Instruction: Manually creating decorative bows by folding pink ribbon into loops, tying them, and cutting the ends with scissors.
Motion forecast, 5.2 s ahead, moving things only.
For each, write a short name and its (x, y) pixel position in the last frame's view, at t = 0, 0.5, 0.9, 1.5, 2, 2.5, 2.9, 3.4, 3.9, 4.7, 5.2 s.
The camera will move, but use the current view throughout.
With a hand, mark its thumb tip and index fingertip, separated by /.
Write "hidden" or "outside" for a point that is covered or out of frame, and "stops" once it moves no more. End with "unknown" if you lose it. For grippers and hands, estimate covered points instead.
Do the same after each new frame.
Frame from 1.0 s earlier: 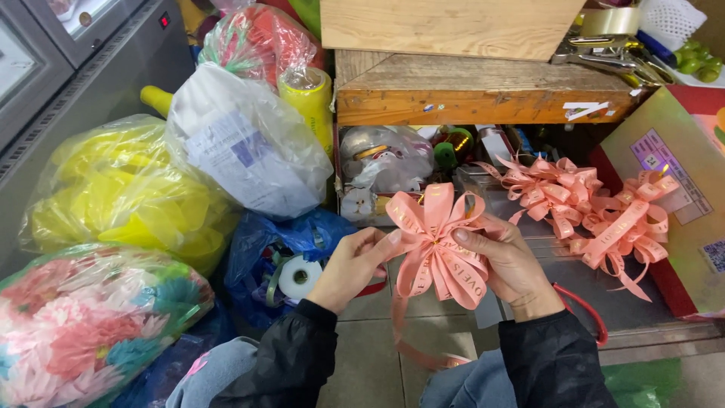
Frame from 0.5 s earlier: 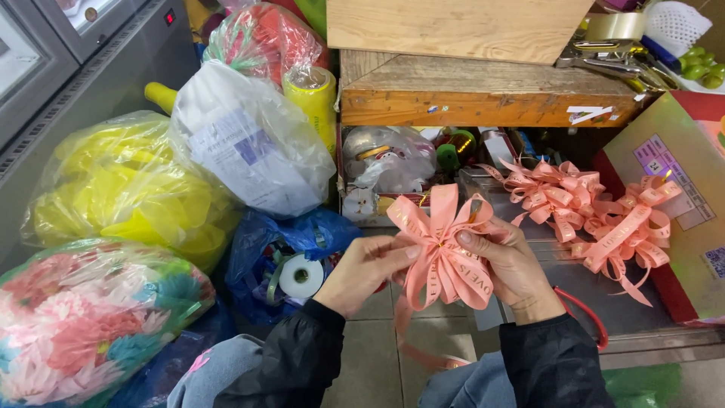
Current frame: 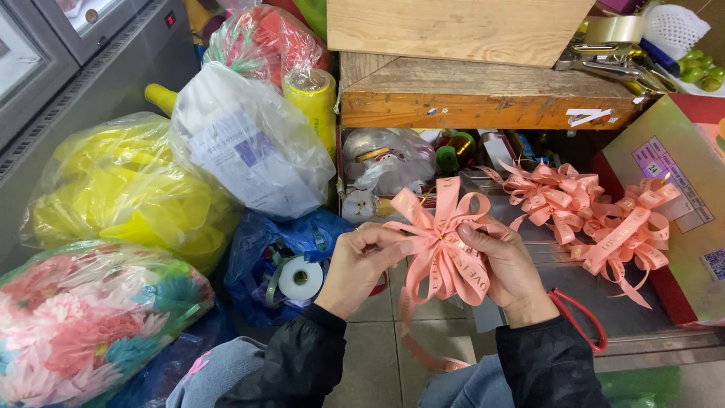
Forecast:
pink ribbon bow: (441, 240) (433, 254) (426, 251) (451, 224) (425, 239) (384, 218) (387, 217) (380, 210) (465, 209) (358, 280) (363, 244)
red-handled scissors: (570, 311) (570, 311) (570, 311) (570, 311) (570, 311) (570, 311) (570, 311) (570, 311) (562, 301) (559, 297) (566, 306)
left hand: (410, 244)/(409, 238) (420, 253)/(412, 253) (398, 242)/(395, 235) (407, 243)/(403, 215) (436, 246)/(428, 241) (380, 222)/(376, 225) (385, 225)/(382, 227) (375, 220)/(377, 218) (422, 262)/(425, 252) (372, 234)/(372, 223) (376, 234)/(368, 208)
right hand: (463, 228)/(459, 225) (447, 239)/(439, 225) (445, 239)/(441, 223) (474, 227)/(459, 220) (448, 222)/(442, 228) (416, 260)/(412, 244) (433, 242)/(429, 239) (439, 234)/(424, 233) (493, 206)/(492, 200) (562, 324)/(568, 308) (567, 325)/(570, 308)

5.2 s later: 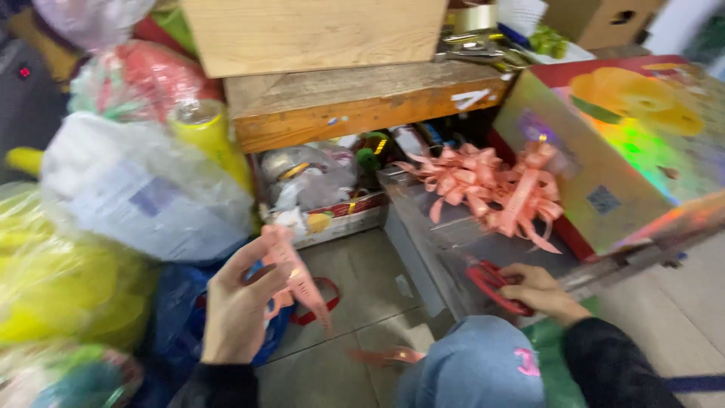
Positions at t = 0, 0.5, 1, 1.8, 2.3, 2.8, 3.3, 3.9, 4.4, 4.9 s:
pink ribbon bow: (281, 278) (244, 258) (251, 254) (266, 256) (245, 246) (216, 247) (233, 242) (237, 242) (231, 240) (260, 263)
red-handled scissors: (485, 279) (361, 300) (342, 320) (356, 313) (365, 303) (347, 316) (327, 299) (334, 299) (337, 299) (523, 248)
left hand: (291, 265)/(280, 238) (271, 274)/(252, 222) (288, 285)/(275, 226) (296, 289)/(282, 226) (277, 275)/(252, 217) (269, 271)/(231, 207) (282, 273)/(242, 208) (283, 272)/(238, 209) (277, 271)/(233, 210) (283, 265)/(269, 234)
right hand: (497, 292)/(498, 274) (391, 322)/(365, 302) (363, 337)/(356, 354) (374, 340)/(361, 336) (393, 319)/(368, 312) (390, 315)/(340, 337) (362, 302)/(310, 327) (362, 307)/(326, 337) (374, 294)/(333, 304) (508, 277)/(521, 259)

